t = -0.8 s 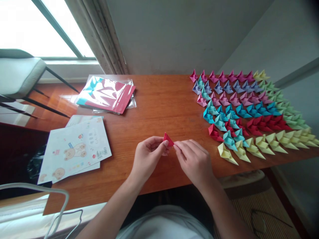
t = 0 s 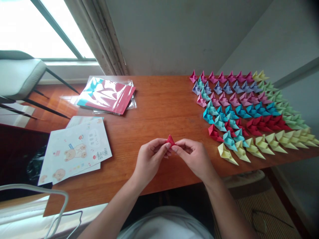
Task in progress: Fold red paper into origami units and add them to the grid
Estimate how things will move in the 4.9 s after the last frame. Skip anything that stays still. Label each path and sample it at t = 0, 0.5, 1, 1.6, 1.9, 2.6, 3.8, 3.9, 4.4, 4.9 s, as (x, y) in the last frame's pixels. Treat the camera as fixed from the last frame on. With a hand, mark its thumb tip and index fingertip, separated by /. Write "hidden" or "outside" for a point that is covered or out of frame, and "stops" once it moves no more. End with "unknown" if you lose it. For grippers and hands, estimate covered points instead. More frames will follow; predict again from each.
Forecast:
red origami boat: (170, 141) (170, 142) (172, 144) (173, 148) (167, 144) (175, 147) stops
left hand: (172, 144)/(173, 144) (172, 145)/(173, 148) (173, 147)/(174, 153) (176, 149)/(175, 154) (173, 145)/(168, 145) (173, 150)/(174, 148) (174, 149)/(176, 148) (173, 149)/(175, 149) stops
right hand: (172, 147)/(171, 150) (174, 143)/(172, 143) (173, 145)/(172, 145) (174, 145)/(172, 145) (171, 148)/(172, 148) (180, 149)/(177, 150) (182, 148)/(178, 149) (181, 148)/(177, 149) (179, 149)/(173, 149) (179, 151)/(173, 150)

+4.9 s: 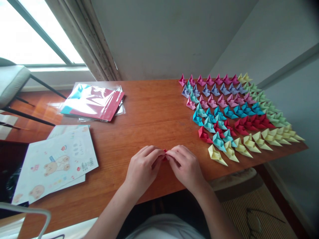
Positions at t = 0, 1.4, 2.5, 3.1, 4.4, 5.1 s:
red origami boat: (165, 153) (166, 153) (166, 152) (171, 154) (170, 155) (232, 135)
left hand: (162, 155)/(165, 157) (160, 154)/(164, 153) (155, 150)/(158, 153) (158, 152)/(162, 155) (161, 156)/(166, 158) (162, 157)/(166, 157)
right hand: (169, 156)/(164, 156) (178, 154)/(174, 155) (182, 152)/(180, 154) (186, 155)/(182, 157) (176, 155)/(172, 158) (240, 140)/(241, 141)

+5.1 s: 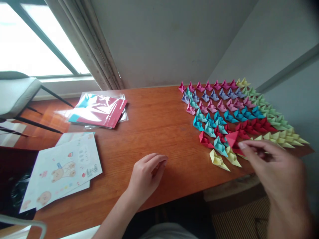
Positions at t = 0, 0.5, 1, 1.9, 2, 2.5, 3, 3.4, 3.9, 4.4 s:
red origami boat: (232, 139) (245, 135) (239, 137) (237, 136) (237, 136) (237, 135) (241, 136) stops
left hand: (164, 162)/(168, 162) (166, 163)/(170, 163) (166, 162)/(170, 163) (166, 163)/(170, 163) (166, 163)/(170, 163) (166, 163)/(169, 163) (167, 163)/(170, 164) (158, 156)/(160, 156) (119, 127)/(117, 122) (111, 125)/(109, 129)
right hand: (240, 145)/(242, 145) (254, 135)/(254, 137) (246, 136)/(246, 138) (244, 136)/(245, 139) (244, 136)/(245, 138) (244, 136)/(245, 137) (216, 147)/(212, 145) (170, 159)/(165, 160) stops

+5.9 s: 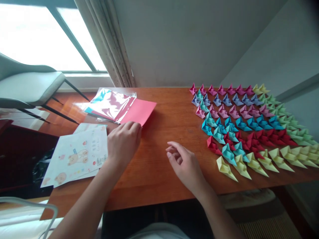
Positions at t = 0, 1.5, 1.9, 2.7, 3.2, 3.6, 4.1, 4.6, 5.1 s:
red paper sheet: (138, 113) (162, 156) (161, 156) (168, 153) (170, 157) stops
left hand: (139, 128)/(139, 131) (173, 186)/(173, 165) (172, 183)/(171, 161) (158, 153)/(153, 131) (158, 150)/(155, 152) (155, 149)/(151, 149) stops
right hand: (170, 154)/(167, 145) (181, 150)/(177, 146) (177, 152)/(172, 141) (184, 151)/(186, 150) (189, 153)/(190, 151) (192, 152)/(193, 150) stops

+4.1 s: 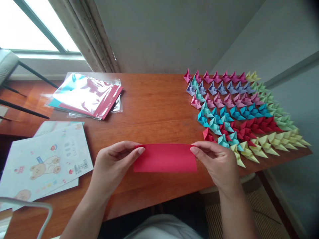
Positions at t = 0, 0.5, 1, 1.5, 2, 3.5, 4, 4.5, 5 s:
red paper sheet: (165, 158) (165, 159) (165, 160) (165, 160) (165, 160) (165, 160) (161, 156) (163, 152) (163, 151)
left hand: (146, 150)/(141, 148) (146, 150)/(141, 148) (146, 150)/(141, 150) (146, 151)/(141, 150) (145, 151)/(141, 151) (145, 152)/(141, 151) (145, 150)/(142, 149) (144, 145)/(145, 147) (151, 146)/(156, 149)
right hand: (191, 149)/(190, 147) (191, 148)/(191, 149) (191, 149)/(190, 148) (191, 150)/(191, 148) (191, 150)/(190, 148) (192, 150)/(190, 149) (184, 145)/(183, 145) (180, 140)/(180, 144) (176, 139)/(175, 142)

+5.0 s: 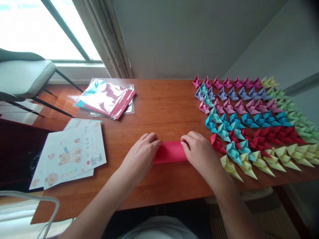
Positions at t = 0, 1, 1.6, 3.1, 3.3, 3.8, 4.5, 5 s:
left hand: (158, 146)/(162, 150) (167, 157)/(169, 151) (166, 159)/(168, 153) (175, 196)/(171, 166) (165, 176)/(170, 164) (165, 161)/(169, 156) (165, 158)/(168, 154) (166, 161)/(168, 156)
right hand: (183, 142)/(181, 145) (189, 153)/(185, 148) (180, 152)/(177, 144) (183, 163)/(183, 151) (185, 162)/(181, 159) (179, 165)/(176, 165) (177, 173)/(172, 164) (180, 169)/(176, 169)

